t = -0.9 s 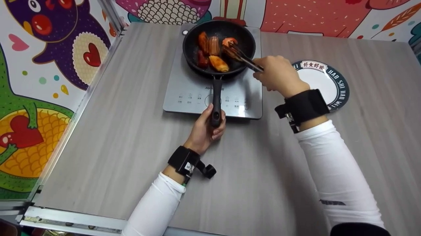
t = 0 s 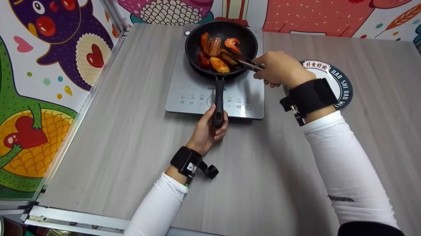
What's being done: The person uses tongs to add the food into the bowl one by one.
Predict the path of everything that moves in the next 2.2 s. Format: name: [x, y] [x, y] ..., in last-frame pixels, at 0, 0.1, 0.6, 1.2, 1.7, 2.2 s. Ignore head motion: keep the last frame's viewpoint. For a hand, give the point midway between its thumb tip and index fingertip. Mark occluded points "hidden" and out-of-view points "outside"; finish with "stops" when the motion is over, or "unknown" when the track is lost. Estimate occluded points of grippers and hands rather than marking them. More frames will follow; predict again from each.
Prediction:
metal tongs: [247, 62] [248, 61] [251, 61] [253, 62] [268, 72] [291, 98]
right hand: [253, 76] [254, 77] [258, 79] [256, 75] [273, 88] [300, 112]

